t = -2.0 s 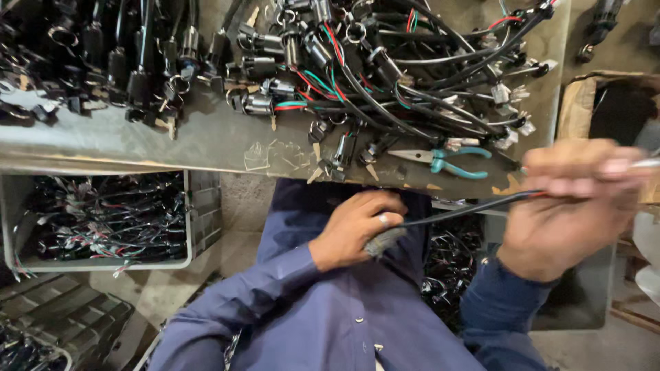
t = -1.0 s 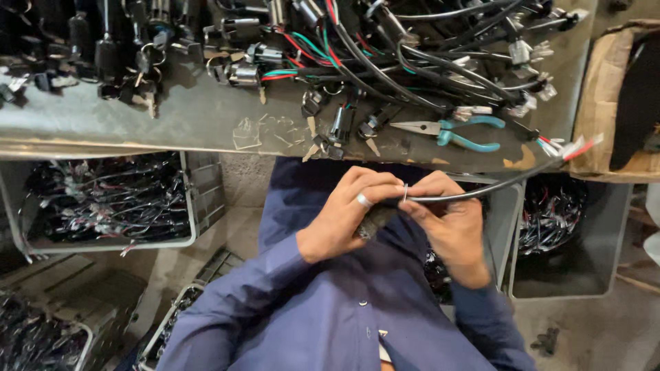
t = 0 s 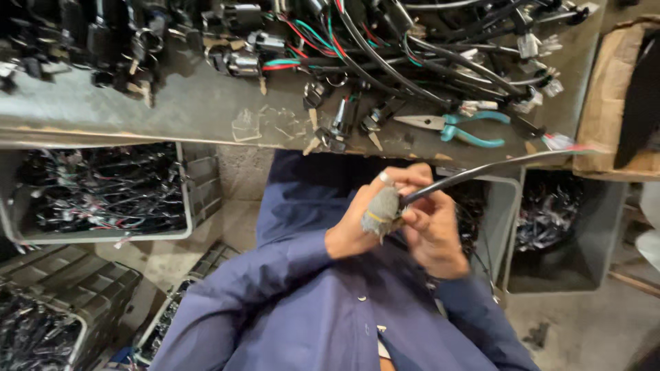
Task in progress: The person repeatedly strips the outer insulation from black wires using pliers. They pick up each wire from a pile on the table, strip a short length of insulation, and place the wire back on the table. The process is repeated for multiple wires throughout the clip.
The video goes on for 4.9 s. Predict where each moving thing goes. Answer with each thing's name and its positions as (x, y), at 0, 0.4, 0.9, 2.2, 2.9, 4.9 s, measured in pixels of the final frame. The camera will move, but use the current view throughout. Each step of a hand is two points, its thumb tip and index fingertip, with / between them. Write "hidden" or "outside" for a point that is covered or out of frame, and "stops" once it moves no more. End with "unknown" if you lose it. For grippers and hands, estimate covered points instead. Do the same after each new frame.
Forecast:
teal-handled pliers: (450, 126) (450, 126) (409, 218) (406, 197) (394, 198) (464, 112)
ignition switch with black cable: (469, 173) (467, 114) (448, 157) (438, 116) (436, 133) hidden
left hand: (411, 196)/(418, 178) (400, 187)/(389, 168) (385, 174)/(389, 164) (370, 195)/(365, 179) (359, 194)/(364, 167) (348, 45)/(341, 8)
right hand: (405, 206)/(403, 191) (444, 156)/(471, 131) (405, 238)/(406, 204) (414, 209)/(407, 187) (399, 213)/(396, 191) (415, 192)/(396, 152)

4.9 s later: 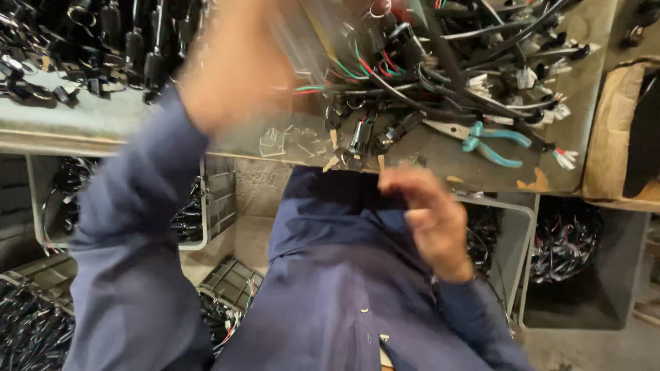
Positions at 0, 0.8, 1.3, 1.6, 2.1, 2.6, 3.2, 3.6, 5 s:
teal-handled pliers: (473, 136) (473, 136) (473, 136) (473, 136) (473, 136) (473, 136) (473, 136) (411, 224) (406, 206)
ignition switch with black cable: (345, 46) (491, 178) (504, 135) (488, 169) (494, 158) (469, 148) (478, 111) (458, 152) (442, 121)
left hand: (357, 68)/(351, 35) (418, 210)/(422, 194) (392, 196)/(395, 162) (398, 199)/(402, 171) (390, 184)/(390, 169) (403, 195)/(407, 172) (395, 179)/(398, 173) (381, 168)/(401, 171) (367, 205)/(364, 182)
right hand: (418, 205)/(400, 167) outside/(612, 116) (431, 177)/(434, 165) (410, 192)/(419, 181) (415, 200)/(401, 184) (404, 207)/(403, 188) (460, 158)/(492, 133) (406, 243)/(413, 210) (413, 217)/(410, 196)

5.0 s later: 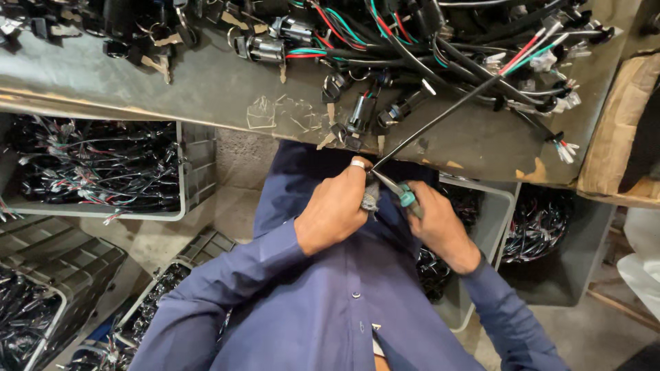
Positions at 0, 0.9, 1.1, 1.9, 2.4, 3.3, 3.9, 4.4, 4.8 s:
teal-handled pliers: (406, 196) (405, 201) (433, 198) (489, 108) stops
ignition switch with black cable: (452, 109) (454, 125) (339, 82) hidden hidden hidden hidden hidden hidden
ignition switch with black cable: hidden hidden hidden hidden (507, 174) (523, 156) (546, 174) (532, 186) (534, 165)
left hand: (365, 192)/(364, 168) (387, 206)/(392, 178) (309, 174)/(311, 126) unknown
right hand: (409, 208)/(409, 186) (393, 204)/(393, 186) (413, 188)/(424, 173) (464, 148)/(464, 125) (638, 134)/(651, 104) (625, 134)/(595, 145) (448, 202)/(446, 189) (422, 181)/(431, 173) (416, 183)/(419, 181)

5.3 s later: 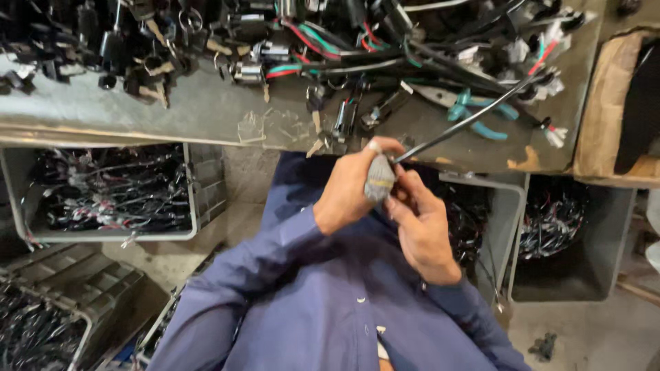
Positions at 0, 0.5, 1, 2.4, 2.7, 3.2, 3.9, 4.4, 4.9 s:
teal-handled pliers: (460, 104) (460, 104) (470, 193) (411, 199) (398, 206) (388, 209) (402, 193) (454, 127) (465, 108)
ignition switch with black cable: (464, 123) (519, 175) (464, 118) (427, 102) (422, 110) (434, 111) (449, 104) hidden hidden
ignition switch with black cable: hidden hidden hidden hidden hidden hidden hidden (441, 71) (461, 147)
left hand: (396, 176)/(397, 146) (419, 182)/(423, 155) (390, 162)/(403, 143) (377, 196)/(374, 177) (359, 196)/(360, 174) (351, 189)/(354, 169) (359, 201)/(359, 156) (362, 28)/(382, 14) (402, 191)/(410, 170)
right hand: (392, 197)/(394, 169) (415, 197)/(419, 176) (436, 203)/(445, 188) (424, 213)/(409, 185) (407, 219)/(405, 200) (386, 230)/(386, 203) (395, 203)/(395, 185) (461, 151)/(470, 120) (580, 84)/(525, 72)

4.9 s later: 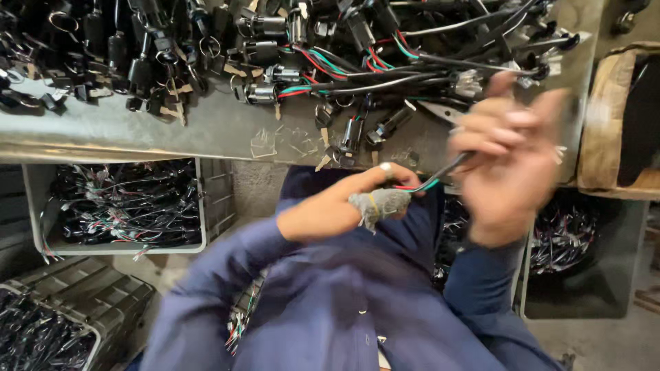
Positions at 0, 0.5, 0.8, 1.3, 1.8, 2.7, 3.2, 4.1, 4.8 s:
teal-handled pliers: (462, 121) (462, 121) (462, 121) (462, 121) (462, 121) (462, 121) (462, 121) (467, 144) (424, 217)
ignition switch with black cable: (459, 162) (456, 239) (462, 210) (492, 169) (503, 182) (456, 137) (492, 173) (465, 138) (465, 193)
left hand: (403, 204)/(411, 185) (393, 196)/(404, 201) (408, 219)/(419, 198) (406, 215)/(411, 203) (393, 204)/(399, 178) (388, 189)/(390, 165) (422, 198)/(423, 173) (389, 166)/(408, 147) (399, 221)/(405, 186)
right hand: (571, 101)/(518, 91) (465, 272)/(446, 290) (583, 186)/(524, 217) (638, 131)/(577, 151) (419, 200)/(420, 190) (388, 221)/(390, 192) (409, 219)/(414, 186) (465, 166)/(497, 156) (441, 229)/(425, 194)

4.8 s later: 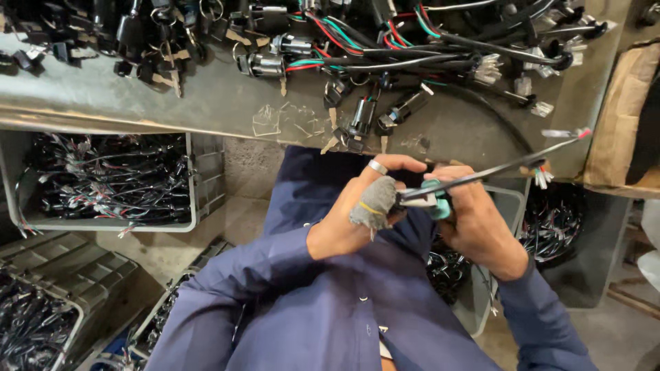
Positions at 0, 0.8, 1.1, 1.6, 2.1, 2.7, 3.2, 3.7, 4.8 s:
teal-handled pliers: (435, 199) (421, 195) (419, 193) (410, 198) (402, 199) (458, 140) (484, 93) stops
ignition switch with black cable: (480, 175) (442, 106) (442, 108) (445, 105) (444, 105) hidden hidden hidden hidden
ignition switch with black cable: hidden hidden hidden hidden hidden hidden (369, 32) (390, 144) (515, 182)
left hand: (409, 202)/(418, 167) (392, 189)/(388, 179) (390, 192)/(385, 181) (366, 187)/(367, 160) (381, 195)/(385, 167) (218, 85)/(184, 10) (306, 64)/(303, 43) (377, 223)/(389, 194) (426, 206)/(432, 190)
right hand: (447, 213)/(436, 175) (435, 206)/(423, 177) (424, 208)/(416, 182) (407, 211)/(413, 197) (395, 208)/(397, 190) (450, 166)/(470, 139) (474, 116)/(462, 98) (430, 116)/(405, 119) outside

